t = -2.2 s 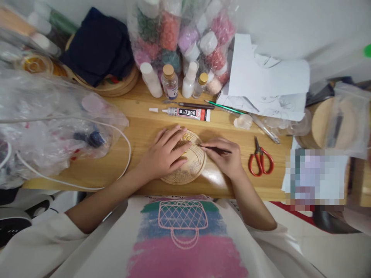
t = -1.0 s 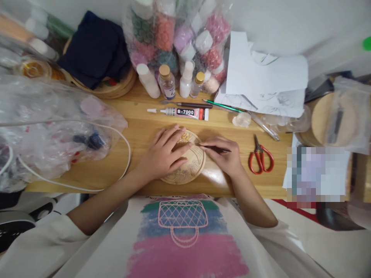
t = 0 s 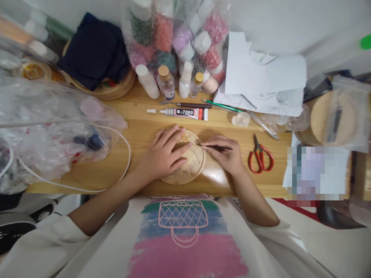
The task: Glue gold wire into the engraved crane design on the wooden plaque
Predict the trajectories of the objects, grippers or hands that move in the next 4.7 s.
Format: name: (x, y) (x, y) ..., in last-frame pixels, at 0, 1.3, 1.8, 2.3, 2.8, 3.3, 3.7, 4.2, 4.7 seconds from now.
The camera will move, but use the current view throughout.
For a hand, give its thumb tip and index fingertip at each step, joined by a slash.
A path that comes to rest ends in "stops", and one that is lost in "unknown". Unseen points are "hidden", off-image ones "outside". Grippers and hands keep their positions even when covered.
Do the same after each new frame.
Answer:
black tweezers: (216, 147) (216, 144) (217, 143) (225, 137) (221, 146) (217, 147) stops
right hand: (202, 148)/(201, 147) (203, 147)/(200, 146) (203, 147)/(201, 145) (207, 142)/(206, 135) (207, 147)/(204, 146) (205, 148)/(202, 148) stops

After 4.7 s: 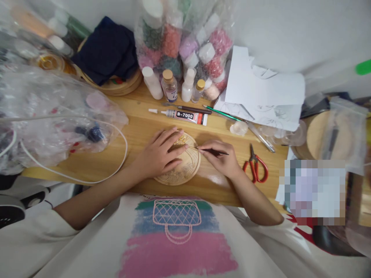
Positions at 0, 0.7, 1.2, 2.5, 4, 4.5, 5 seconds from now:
right hand: (199, 151)/(197, 151) (200, 152)/(196, 152) (200, 152)/(196, 152) (199, 153)/(196, 153) (200, 152)/(196, 152) (200, 152)/(196, 150) (203, 149)/(201, 144)

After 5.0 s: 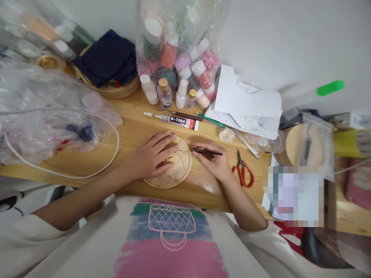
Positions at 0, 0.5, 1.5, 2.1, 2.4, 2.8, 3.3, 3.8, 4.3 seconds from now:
black tweezers: (206, 151) (202, 155) (202, 155) (202, 155) (203, 155) (203, 154) (203, 153) (213, 147) (211, 147)
right hand: (193, 153)/(191, 147) (191, 155)/(189, 154) (190, 155)/(188, 154) (190, 154)/(188, 155) (190, 154)/(188, 155) (189, 154)/(188, 154) (189, 154)/(188, 154) (198, 147)/(199, 146) (196, 147)/(197, 146)

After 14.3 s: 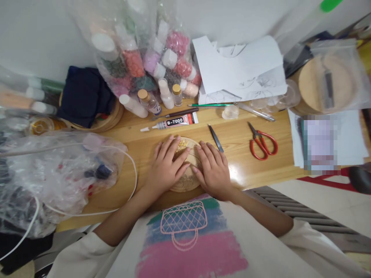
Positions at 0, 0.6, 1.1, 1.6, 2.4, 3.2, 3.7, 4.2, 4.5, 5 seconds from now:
B-7000 glue tube: (176, 121) (176, 121) (176, 121) (176, 121) (177, 121) (219, 140) (227, 135) (243, 136) (228, 131) (227, 131)
small white glue cap: (144, 129) (144, 129) (144, 129) (144, 129) hidden hidden (184, 135) (173, 126) (164, 131) (172, 138)
left hand: (187, 163)/(189, 150) (188, 164)/(191, 149) (188, 163)/(192, 149) (179, 158)/(179, 142) (166, 130)/(168, 124) (195, 148)/(193, 134) (188, 137)/(188, 138) (172, 127)/(171, 124) (159, 131)/(163, 130) (170, 135)/(172, 136)
right hand: (193, 166)/(196, 146) (193, 166)/(194, 147) (193, 166)/(194, 147) (199, 163)/(198, 146) (225, 155)/(220, 153) (228, 134)/(215, 139) (231, 131)/(219, 132) (244, 124)/(238, 133) (216, 124)/(215, 134) (213, 127)/(209, 136)

